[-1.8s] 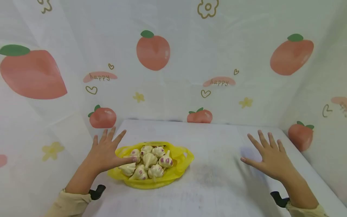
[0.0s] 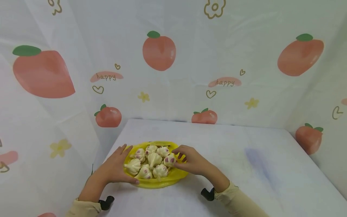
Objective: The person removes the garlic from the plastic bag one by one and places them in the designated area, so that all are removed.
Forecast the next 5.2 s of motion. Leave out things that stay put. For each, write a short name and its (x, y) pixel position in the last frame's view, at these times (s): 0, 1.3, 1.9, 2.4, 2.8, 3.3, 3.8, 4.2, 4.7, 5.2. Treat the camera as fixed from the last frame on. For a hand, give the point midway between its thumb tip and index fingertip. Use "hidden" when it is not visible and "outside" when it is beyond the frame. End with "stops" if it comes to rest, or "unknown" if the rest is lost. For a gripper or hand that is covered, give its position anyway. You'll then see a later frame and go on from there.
garlic bulb: (170, 160) (171, 161) (178, 155) (202, 145) (217, 152) (233, 154) (235, 155) stops
right hand: (170, 161) (170, 163) (177, 156) (203, 147) (218, 153) (234, 155) (236, 156) (238, 153) (232, 146) (205, 143)

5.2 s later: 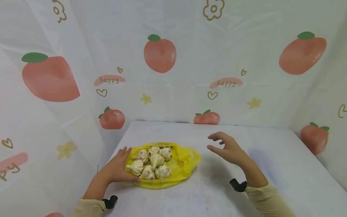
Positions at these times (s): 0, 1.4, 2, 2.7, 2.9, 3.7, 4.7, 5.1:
garlic bulb: (163, 172) (163, 172) (161, 172) (164, 171) (167, 169) (201, 150) (219, 152) (218, 154)
right hand: (207, 144) (163, 171) (160, 173) (163, 172) (166, 169) (201, 151) (219, 152) (218, 154)

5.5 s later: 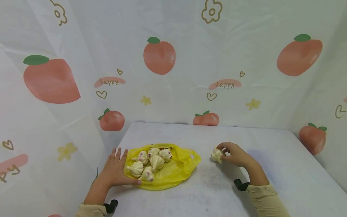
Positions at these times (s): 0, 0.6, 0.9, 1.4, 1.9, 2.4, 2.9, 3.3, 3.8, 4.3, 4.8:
garlic bulb: (165, 155) (165, 155) (165, 155) (165, 155) (165, 155) (165, 155) (165, 154) (165, 155) (166, 155) (168, 154) (174, 151)
right hand: (217, 156) (218, 154) (216, 149) (199, 147) (176, 151) (166, 154) (163, 155) (163, 156) (164, 157) (166, 157) (172, 153)

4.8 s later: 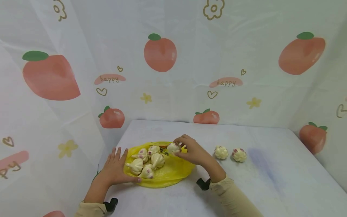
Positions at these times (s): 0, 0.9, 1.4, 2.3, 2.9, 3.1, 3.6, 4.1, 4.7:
garlic bulb: (174, 149) (199, 144) (205, 150) (200, 147) stops
right hand: (173, 151) (199, 145) (205, 150) (205, 146) (185, 147) (178, 149) (161, 158) (154, 162) (152, 162)

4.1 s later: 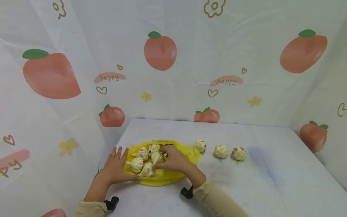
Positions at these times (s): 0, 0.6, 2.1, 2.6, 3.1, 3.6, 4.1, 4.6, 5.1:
garlic bulb: (158, 159) (157, 158) (201, 139) (227, 139) (245, 140) (249, 145) (247, 147) stops
right hand: (154, 160) (152, 161) (199, 142) (226, 141) (245, 143) (249, 148) (248, 150) stops

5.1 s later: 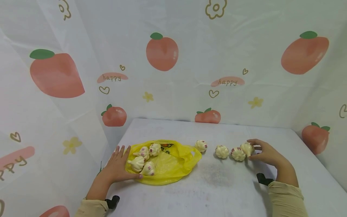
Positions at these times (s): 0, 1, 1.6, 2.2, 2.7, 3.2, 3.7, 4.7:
garlic bulb: (149, 169) (149, 169) (149, 169) (149, 169) (149, 169) (149, 169) (148, 170) (157, 160)
right hand: (247, 152) (248, 149) (235, 138) (203, 143) (176, 148) (154, 160) (145, 169) (156, 160)

